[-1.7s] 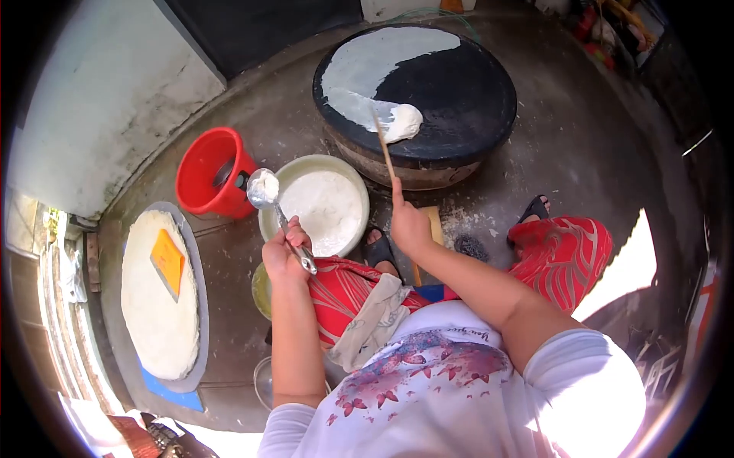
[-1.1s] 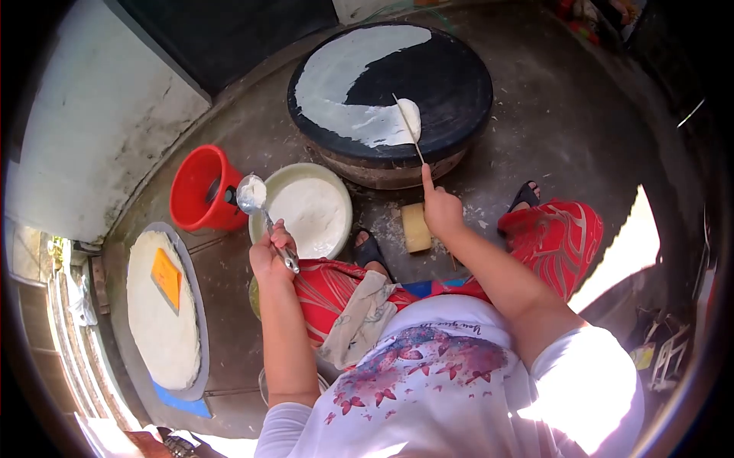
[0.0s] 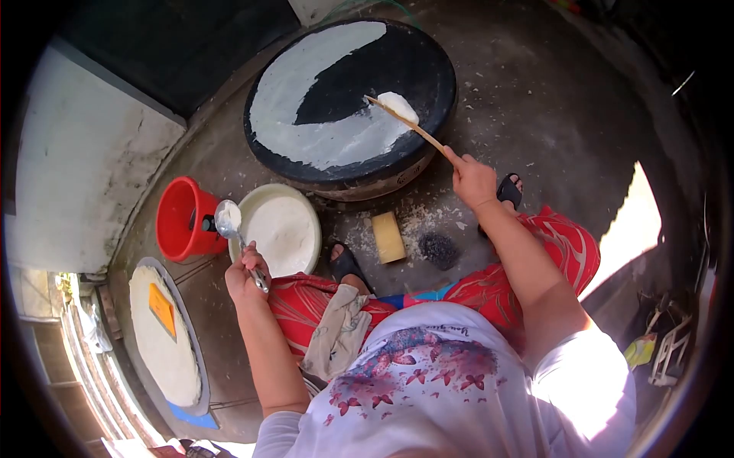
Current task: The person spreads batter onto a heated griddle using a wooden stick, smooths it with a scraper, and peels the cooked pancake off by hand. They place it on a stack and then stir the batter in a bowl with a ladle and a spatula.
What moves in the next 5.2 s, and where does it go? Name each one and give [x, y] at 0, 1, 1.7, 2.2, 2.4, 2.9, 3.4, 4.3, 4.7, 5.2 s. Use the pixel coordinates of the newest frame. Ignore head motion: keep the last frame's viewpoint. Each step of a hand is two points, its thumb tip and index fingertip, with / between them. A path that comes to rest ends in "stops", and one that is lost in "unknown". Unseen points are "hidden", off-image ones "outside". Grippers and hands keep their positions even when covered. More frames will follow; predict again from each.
long wooden spreading stick: [436, 144] [446, 77] [443, 50] [424, 33] [427, 34] [424, 54] [414, 76] [373, 82] [382, 95] [352, 126]
metal ladle: [242, 243] [260, 219] [264, 199] [267, 194] [268, 197] [260, 209] [254, 220] [250, 230] stops
left hand: [244, 252]/[249, 242] [257, 229]/[264, 220] [262, 214]/[270, 204] [264, 208]/[275, 198] [265, 212]/[275, 201] [257, 226]/[269, 214] [255, 234]/[263, 224] [250, 244]/[260, 232] stops
right hand: [456, 170]/[446, 151] [462, 93]/[450, 76] [465, 59]/[449, 49] [442, 42]/[424, 31] [439, 41]/[432, 33] [429, 58]/[423, 56] [422, 82]/[416, 78] [380, 90]/[377, 87] [397, 100]/[391, 96] [375, 142]/[357, 124]

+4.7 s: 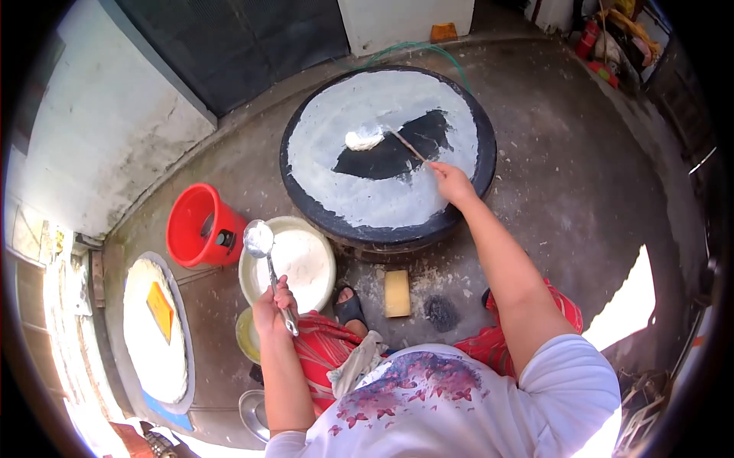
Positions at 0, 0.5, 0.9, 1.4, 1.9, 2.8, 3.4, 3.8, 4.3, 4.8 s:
long wooden spreading stick: [427, 161] [397, 196] [406, 207] [425, 198] [470, 171] [465, 179] [444, 199] [457, 203] [425, 243] [461, 220]
right hand: [440, 170]/[435, 164] [414, 216]/[402, 195] [418, 225]/[412, 204] [438, 219]/[431, 199] [478, 196]/[476, 178] [476, 186]/[470, 179] [450, 203]/[444, 196] [468, 226]/[460, 199] [435, 263]/[433, 239] [469, 250]/[468, 226]

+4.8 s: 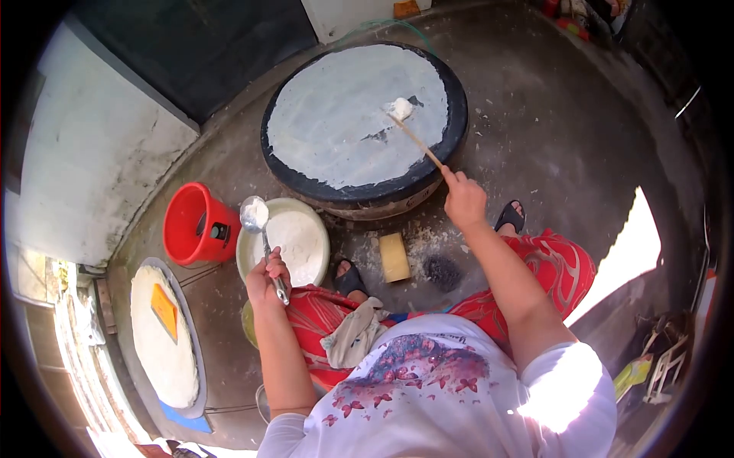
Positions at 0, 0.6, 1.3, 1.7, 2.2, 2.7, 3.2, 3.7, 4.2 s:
long wooden spreading stick: [439, 165] [458, 162] [422, 190] [399, 212] [379, 237] [382, 230] [405, 200] [410, 188] [445, 170]
metal ladle: [267, 247] [268, 241] [323, 207] [345, 195] [275, 204] [271, 278] [282, 275] stops
beige floral towel: [356, 333] [356, 333] [356, 333] [356, 333] [356, 333] [356, 333] [390, 298] [395, 297] [342, 336]
left hand: [265, 256]/[275, 249] [265, 256]/[276, 248] [320, 233]/[333, 231] [350, 208]/[362, 216] [264, 230]/[285, 215] [251, 278]/[262, 281] [395, 290]/[392, 290] [393, 298]/[382, 296] [248, 355]/[280, 330]
right hand: [453, 193]/[446, 169] [475, 175]/[467, 169] [437, 200]/[433, 192] [408, 224]/[400, 215] [401, 236]/[397, 226] [407, 248]/[400, 230] [440, 244]/[428, 205] [442, 232]/[431, 197] [459, 209]/[456, 182]

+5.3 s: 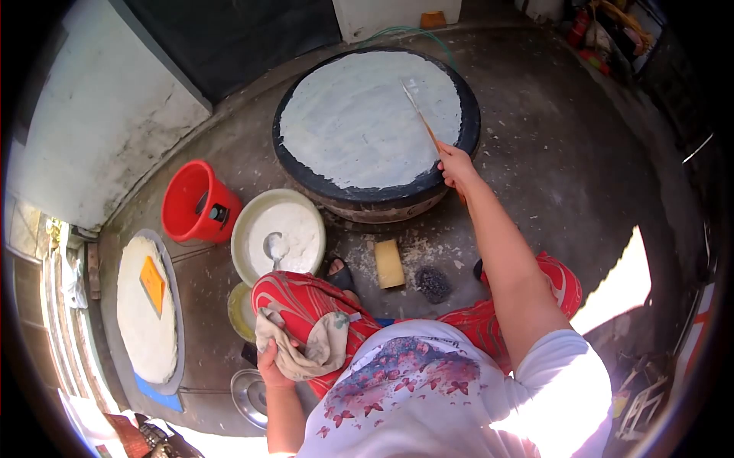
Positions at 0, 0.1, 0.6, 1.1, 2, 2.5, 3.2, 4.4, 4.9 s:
long wooden spreading stick: [436, 143] [449, 144] [462, 157] [418, 183] [407, 204] [436, 227] [441, 227] [351, 159] [373, 139]
beige floral towel: [303, 346] [303, 345] [304, 343] [315, 337] [361, 412] [374, 414] [385, 411] [348, 323] [348, 323]
left hand: [266, 338]/[275, 324] [267, 339]/[275, 324] [268, 337]/[278, 320] [291, 367]/[305, 326] outside [364, 457]/[356, 430] outside/[394, 442] [290, 344]/[244, 315] [324, 338]/[267, 300]
right hand: [444, 155]/[437, 142] [457, 160]/[452, 150] [468, 180]/[467, 172] [439, 207]/[431, 192] [431, 226]/[423, 212] [462, 258]/[455, 242] [458, 262]/[454, 244] [360, 170]/[356, 162] [383, 164]/[378, 152]

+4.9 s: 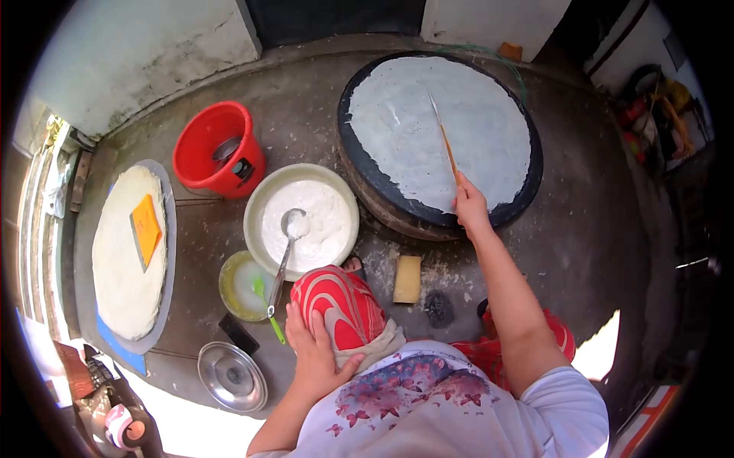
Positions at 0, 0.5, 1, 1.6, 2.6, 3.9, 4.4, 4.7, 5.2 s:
long wooden spreading stick: [451, 158] [420, 133] [424, 138] [434, 138] [476, 163] [349, 224] [331, 223] stops
orange scraper: [146, 230] [146, 230] [146, 230] [146, 230] [146, 230] [146, 230] [146, 230] [144, 226] [171, 183]
right hand: [453, 188]/[450, 173] [433, 152]/[428, 145] [440, 157]/[435, 150] [445, 164]/[442, 155] [490, 191]/[486, 182] [369, 250]/[363, 235] [403, 288]/[401, 278] [420, 299]/[419, 294] [400, 269]/[402, 248]

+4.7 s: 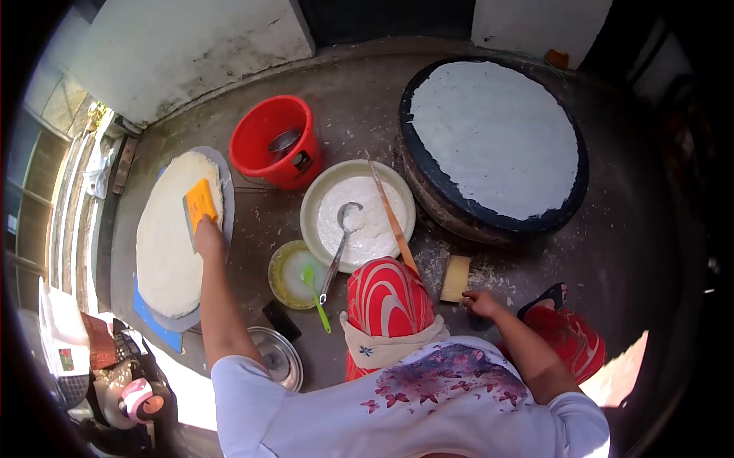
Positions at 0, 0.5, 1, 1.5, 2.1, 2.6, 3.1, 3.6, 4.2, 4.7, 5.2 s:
orange scraper: [200, 208] [241, 166] [512, 203] [535, 136] [599, 160] [586, 121] [545, 75] [421, 61] [514, 88] [582, 208] [506, 245]
left hand: [212, 223]/[210, 223] [217, 200]/[217, 193] [390, 284]/[390, 246] [427, 281]/[406, 248] [433, 254]/[414, 228] [444, 225]/[430, 204] [434, 211]/[421, 194] [428, 216]/[411, 203] [413, 275]/[392, 254] [407, 289]/[398, 262] [408, 289]/[403, 262]
right hand: [466, 299]/[465, 294] [457, 265]/[460, 244] [521, 213]/[532, 195] [541, 134]/[549, 133] [604, 158]/[615, 153] [591, 120]/[601, 114] [553, 76]/[557, 63] [435, 52]/[420, 43] [528, 93]/[536, 90] [584, 212]/[592, 212] [520, 268]/[520, 251]

